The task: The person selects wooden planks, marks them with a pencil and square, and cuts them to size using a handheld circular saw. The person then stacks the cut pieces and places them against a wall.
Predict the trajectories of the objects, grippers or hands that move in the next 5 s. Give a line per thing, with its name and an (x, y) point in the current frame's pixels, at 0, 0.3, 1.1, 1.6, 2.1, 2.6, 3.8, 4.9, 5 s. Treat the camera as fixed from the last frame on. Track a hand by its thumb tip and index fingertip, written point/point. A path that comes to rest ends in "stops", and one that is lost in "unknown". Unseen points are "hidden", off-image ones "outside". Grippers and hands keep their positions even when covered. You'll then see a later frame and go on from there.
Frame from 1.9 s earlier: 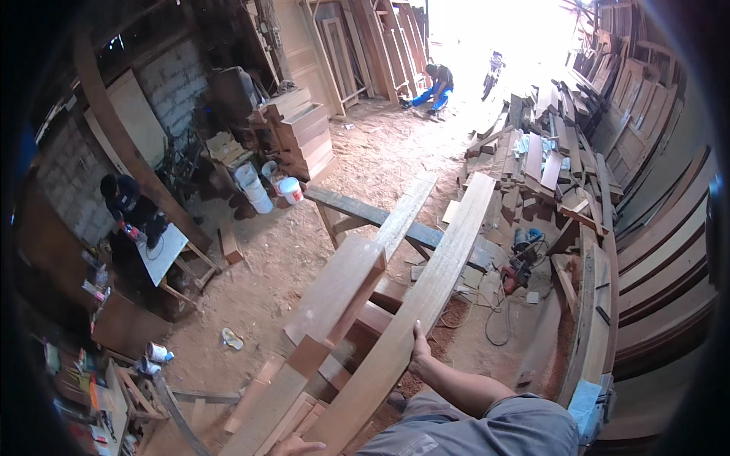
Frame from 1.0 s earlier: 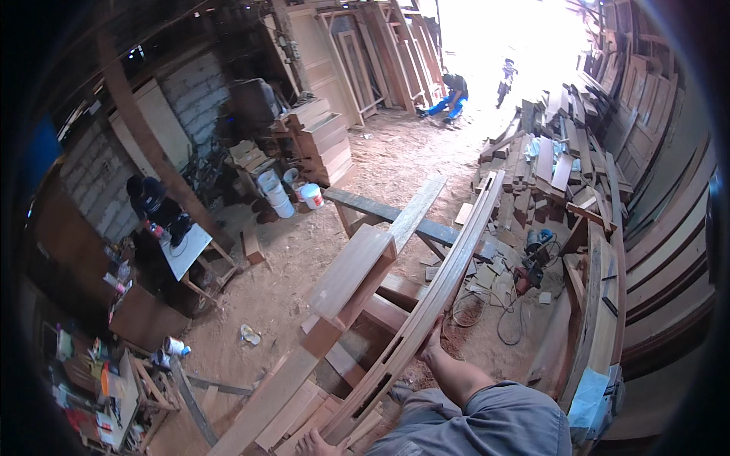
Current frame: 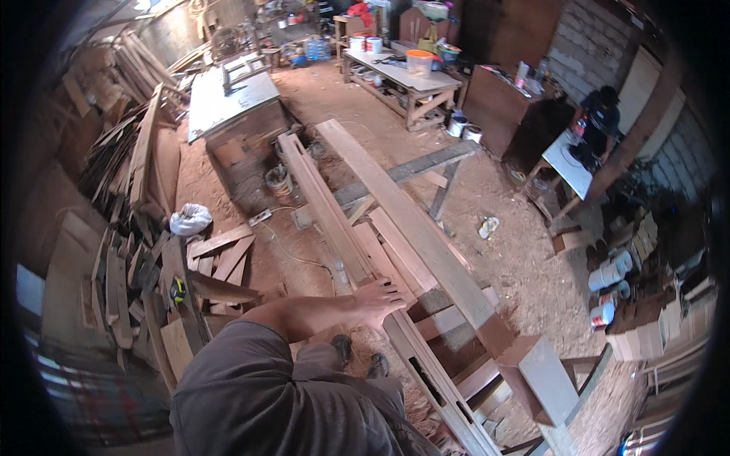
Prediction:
long grooved plank with mortise slots: (399, 325) (398, 324) (370, 244) (198, 344) (151, 429) (109, 437) hidden hidden hidden
left hand: (384, 337)/(403, 303) (386, 348)/(407, 306) (297, 358)/(224, 336) (186, 433)/(138, 434) (174, 446)/(149, 455) (156, 435)/(146, 446) outside outside outside
right hand: (468, 390)/(457, 366) (432, 337)/(410, 322) (485, 277)/(456, 240) (254, 264)/(240, 197) (46, 323)/(57, 271) unknown

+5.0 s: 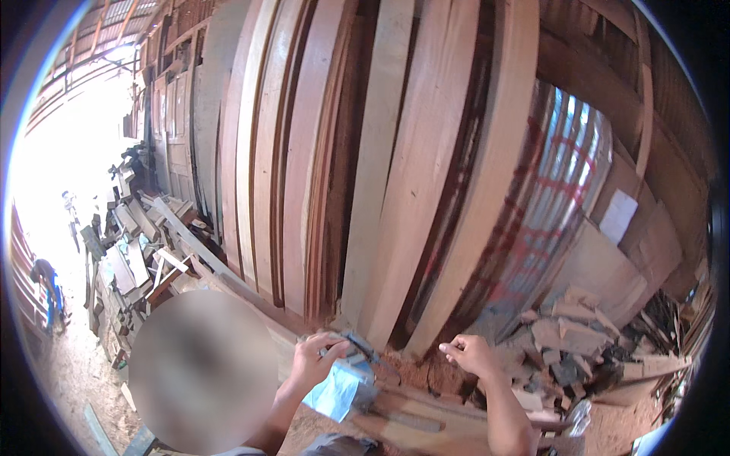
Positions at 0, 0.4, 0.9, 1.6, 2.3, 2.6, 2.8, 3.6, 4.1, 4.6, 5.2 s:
pinkish grooved plank with small knot: (433, 154) (433, 154) (433, 154) (433, 154) (433, 154) (398, 174) (409, 180) (407, 200) (418, 198) (432, 181) (433, 190)
left hand: (347, 345)/(343, 342) outside unknown
right hand: (447, 345)/(449, 351) (454, 428)/(454, 423) (372, 445)/(370, 442) (303, 375)/(304, 372) (431, 195)/(454, 200) (436, 186)/(452, 201) (443, 190)/(459, 203) (441, 194)/(457, 206) (439, 194)/(459, 203) (440, 191)/(456, 205) (435, 192)/(451, 206)

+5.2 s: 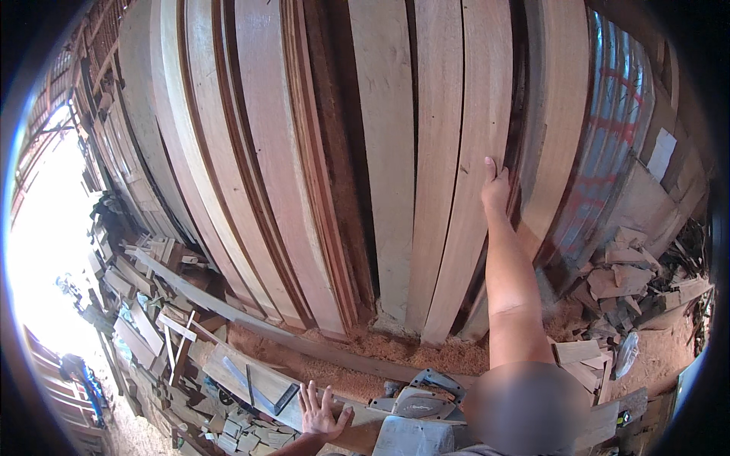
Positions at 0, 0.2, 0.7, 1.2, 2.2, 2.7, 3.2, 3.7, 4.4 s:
pinkish grooved plank with small knot: (481, 154) (486, 151) (486, 149) (458, 283) stops
wide pink plank with pale edge: (276, 154) (276, 154) (276, 154) (276, 154) (276, 154) (276, 154) (276, 154) (287, 165) (252, 157)
left hand: (351, 411)/(328, 388) (353, 410)/(330, 387) (354, 410)/(333, 385) (351, 411)/(333, 382) (352, 412)/(340, 381) (353, 417)/(340, 385) (337, 398)/(323, 369) (305, 166)/(293, 164) (278, 189)/(275, 182)
right hand: (487, 158)/(504, 169) (491, 157)/(506, 168) (490, 198)/(505, 199) (516, 353)/(513, 340) outside outside outside outside outside

